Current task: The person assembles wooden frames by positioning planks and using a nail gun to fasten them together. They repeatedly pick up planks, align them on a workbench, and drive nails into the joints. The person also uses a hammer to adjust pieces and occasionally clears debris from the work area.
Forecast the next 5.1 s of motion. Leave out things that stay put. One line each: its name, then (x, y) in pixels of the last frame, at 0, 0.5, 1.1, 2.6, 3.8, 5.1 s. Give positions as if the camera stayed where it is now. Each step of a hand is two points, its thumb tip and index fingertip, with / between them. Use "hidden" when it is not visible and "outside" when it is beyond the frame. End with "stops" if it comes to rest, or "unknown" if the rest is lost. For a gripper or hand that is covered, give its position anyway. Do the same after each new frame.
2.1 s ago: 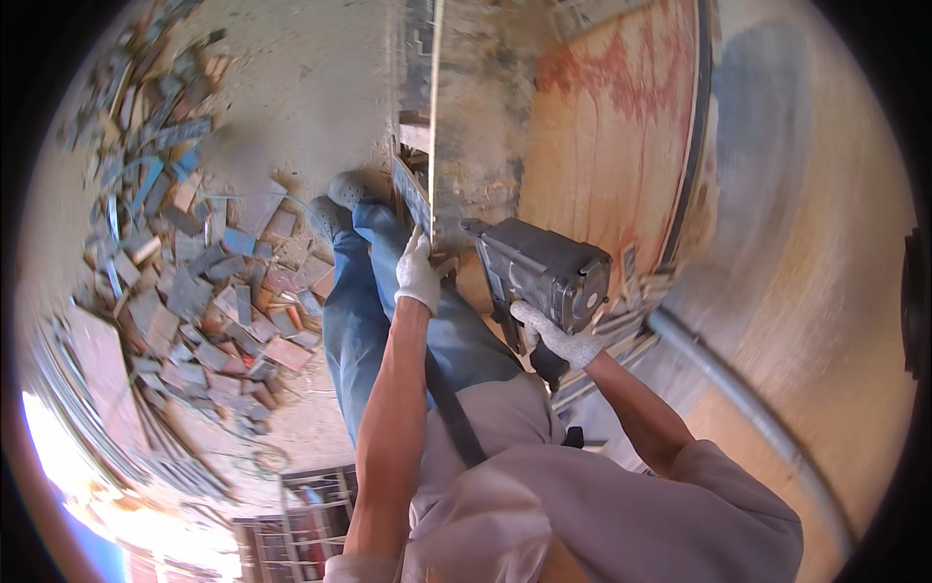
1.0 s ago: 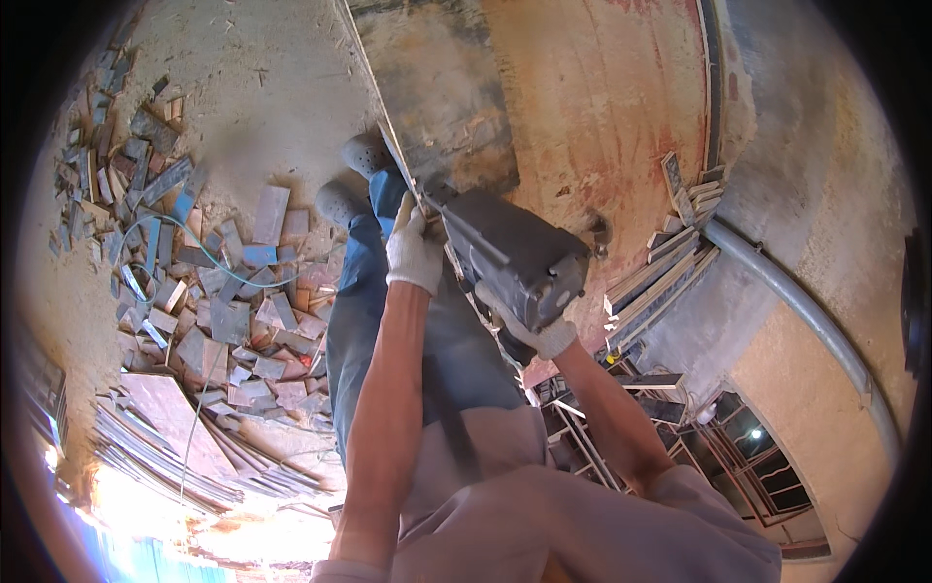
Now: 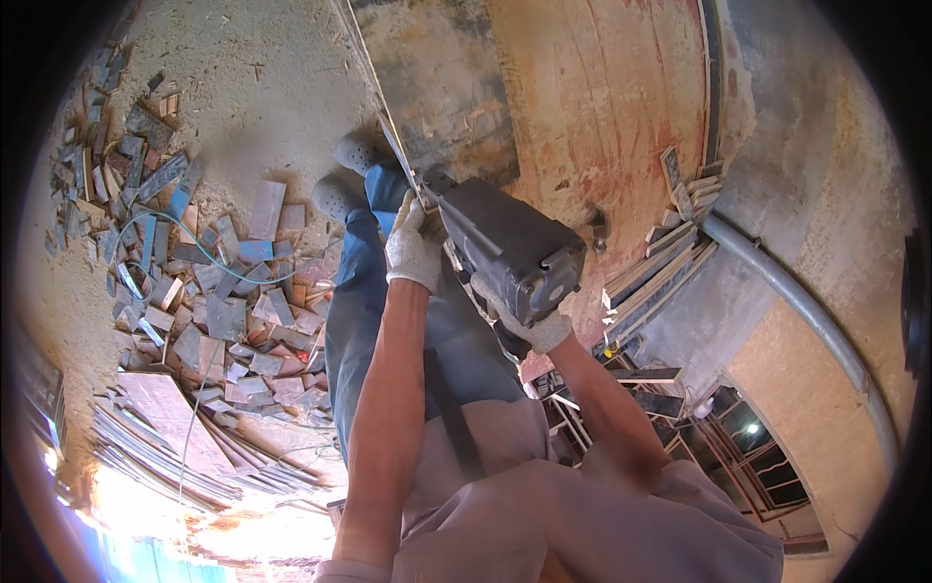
black pneumatic nail gun: (507, 254) (502, 255) (507, 265) (474, 295) (220, 296) (365, 187)
short dark plywood strip: hidden hidden hidden hidden (583, 173) (560, 164)
left hand: (414, 201)/(413, 184) (422, 216)/(418, 188) (416, 228)/(409, 202) (596, 42)/(612, 0) (471, 122)/(553, 159) (469, 122)/(476, 176)
right hand: (487, 301)/(478, 273) (484, 301)/(485, 266) (487, 313)/(495, 279) (441, 306)/(475, 309) (195, 285)/(219, 292) (344, 166)/(363, 208)

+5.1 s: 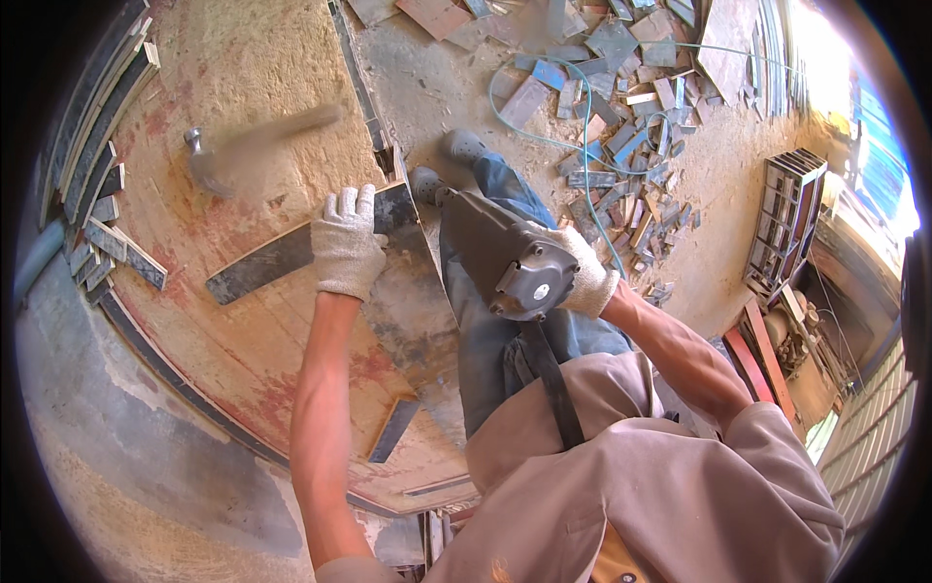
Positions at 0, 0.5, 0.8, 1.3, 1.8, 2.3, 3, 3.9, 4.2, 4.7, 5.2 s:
black pneumatic nail gun: (502, 259) (473, 258) (492, 270) (485, 265) (483, 263) (491, 278) (503, 270) (418, 253) (422, 255) (461, 242) (482, 226)
short dark plywood strip: (310, 245) (307, 244) (311, 243) (308, 246) (307, 245) (307, 246) (301, 249) (294, 254) stops
left hand: (380, 237)/(366, 185) (377, 235)/(362, 184) (377, 236)/(360, 187) (374, 236)/(363, 186) (378, 237)/(367, 187) (382, 237)/(365, 186) (375, 243)/(334, 192) (314, 251)/(319, 211) (317, 254)/(320, 208) (319, 237)/(322, 205) (327, 225)/(326, 209)
right hand: (518, 292)/(503, 233) (489, 278)/(476, 231) (506, 290)/(495, 241) (498, 286)/(486, 239) (496, 284)/(480, 239) (500, 298)/(483, 247) (511, 302)/(494, 239) (436, 298)/(423, 267) (437, 304)/(422, 273) (473, 290)/(449, 258) (504, 278)/(484, 248)

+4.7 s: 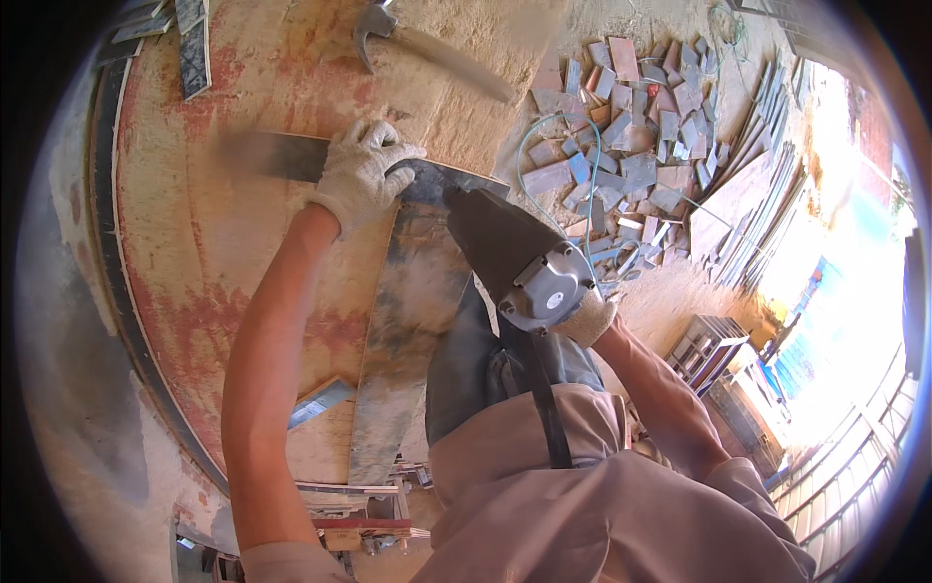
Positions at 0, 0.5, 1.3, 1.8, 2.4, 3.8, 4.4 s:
black pneumatic nail gun: (521, 259) (539, 256) (617, 211) (642, 253) (543, 309) (336, 508) (357, 497)
short dark plywood strip: (316, 404) (316, 404) (316, 404) (311, 452) (347, 492) (389, 435) (375, 449)
left hand: (390, 174)/(418, 149) (406, 170)/(415, 156) (335, 312)/(301, 357) (337, 435)/(333, 417) (379, 483)/(369, 473) (393, 435)/(387, 432) (377, 447)/(370, 451)
right hand: (506, 303)/(505, 266) (531, 305)/(530, 274) (623, 282)/(607, 254) (645, 285)/(645, 275) (554, 324)/(546, 316) (348, 508)/(350, 501) (346, 499)/(350, 493)

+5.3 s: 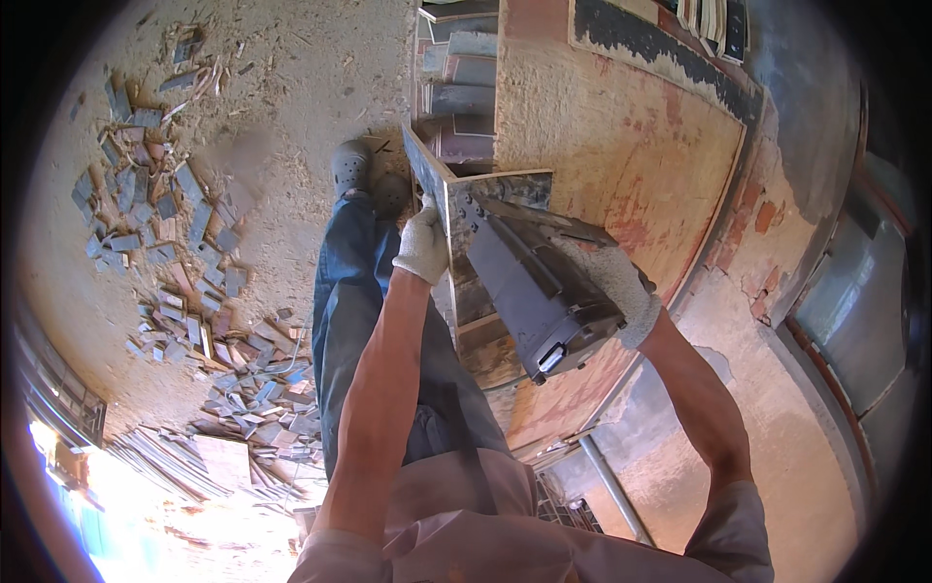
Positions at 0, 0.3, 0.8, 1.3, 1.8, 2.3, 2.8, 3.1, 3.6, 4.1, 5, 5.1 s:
black pneumatic nail gun: (539, 289) (537, 288) (539, 290) (539, 303) (544, 316) (552, 275) (550, 284) (554, 293) (546, 306) (610, 345) (681, 310) (681, 310)
black plywood strip: (488, 324) (488, 324) (488, 324) (488, 324) (488, 324) (488, 324) (488, 324) (488, 324) (488, 324) (509, 308) (552, 207) (554, 210)
left hand: (429, 198)/(449, 188) (431, 198)/(445, 186) (432, 197)/(450, 190) (428, 196)/(451, 192) (428, 198)/(449, 191) (432, 203)/(451, 194) (428, 202)/(450, 199) (427, 200)/(451, 193) (424, 210)/(446, 203) (445, 325)/(430, 314) (445, 215)/(427, 192) (448, 214)/(430, 191)
right hand: (562, 261)/(544, 235) (563, 267)/(543, 235) (555, 285)/(540, 253) (554, 295)/(541, 261) (548, 315)/(540, 276) (517, 349)/(517, 315) (514, 349)/(513, 313) (516, 347)/(514, 314) (518, 358)/(514, 332) (555, 377)/(560, 344) (534, 272)/(571, 224) (522, 236)/(541, 182)

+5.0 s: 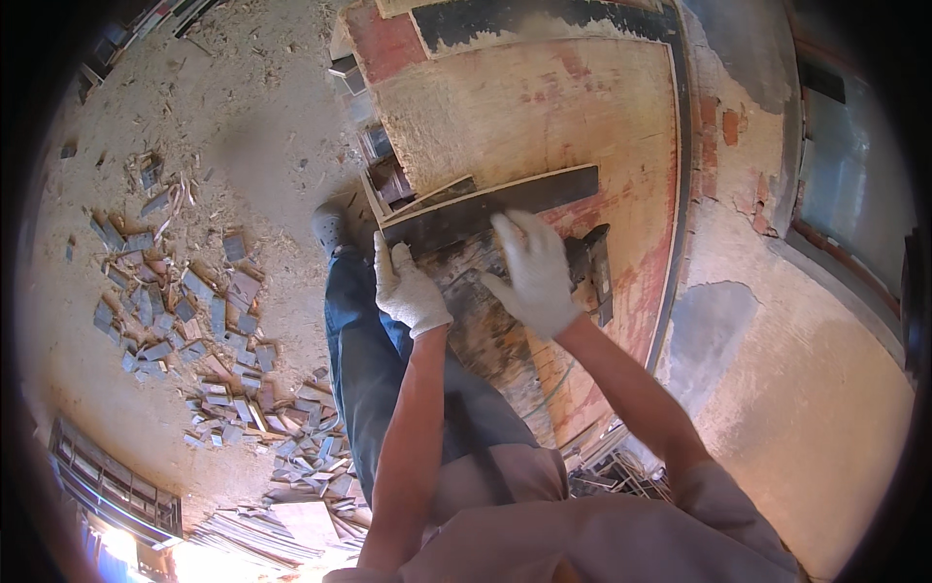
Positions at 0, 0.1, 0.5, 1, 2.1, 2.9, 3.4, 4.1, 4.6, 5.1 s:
black pneumatic nail gun: (585, 270) (585, 270) (585, 270) (585, 270) (594, 285) (486, 288) (497, 306) (570, 291) (568, 274) (554, 272)
black plywood strip: (492, 206) (493, 207) (493, 184) (491, 188) (490, 186) (493, 184) (492, 187) (489, 190) stops
left hand: (400, 247)/(379, 233) (402, 246)/(381, 232) (406, 246)/(385, 234) (410, 247)/(386, 234) (414, 244)/(387, 235) (408, 246)/(391, 233) (343, 270)/(335, 257) (401, 238)/(394, 211) stops
right hand: (495, 270)/(507, 216) (474, 242)/(465, 189) (475, 223)/(450, 181) (476, 220)/(454, 184) (564, 297)/(572, 300) (492, 357)/(488, 315) (499, 355)/(493, 327) (529, 328)/(541, 307) (520, 322)/(528, 304) (518, 323)/(524, 297)

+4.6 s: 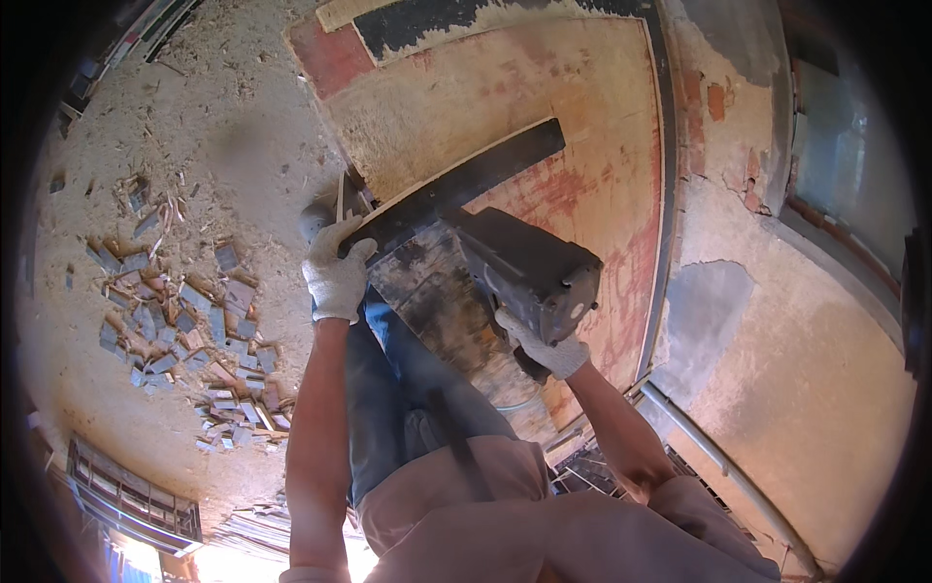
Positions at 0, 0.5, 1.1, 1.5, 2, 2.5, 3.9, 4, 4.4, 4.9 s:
black pneumatic nail gun: (527, 274) (519, 272) (517, 267) (505, 275) (489, 278) (486, 286) (512, 448) (521, 439) (558, 421) (570, 440)
long wide weathered plank: (454, 338) (454, 338) (454, 338) (454, 338) (454, 338) (454, 338) (533, 408) (526, 411) (558, 434) (658, 428)
short dark plywood strip: hidden hidden hidden hidden hidden hidden (556, 405) (544, 401) (547, 400) (635, 414)
short dark plywood strip: (341, 197) (341, 197) (341, 197) (341, 197) (341, 197) (341, 197) hidden hidden hidden (620, 433)
black plywood strip: (454, 187) (455, 187) (457, 184) (458, 185) (456, 185) (458, 185) (563, 238) (576, 264) (629, 398) (716, 354)
left hand: (368, 246)/(358, 220) (369, 245)/(360, 221) (366, 243)/(357, 219) (359, 243)/(353, 220) (351, 239)/(347, 220) (355, 240)/(352, 223) (463, 348)/(463, 348) (464, 350)/(464, 346) (509, 378)/(504, 387) (643, 360)/(638, 355)
right hand: (495, 318)/(502, 299) (493, 318)/(499, 291) (487, 317)/(489, 292) (486, 324)/(491, 295) (477, 329)/(482, 298) (472, 337)/(473, 305) (502, 462)/(498, 463) (516, 446)/(518, 449) (559, 432)/(565, 437) (581, 422)/(575, 416)

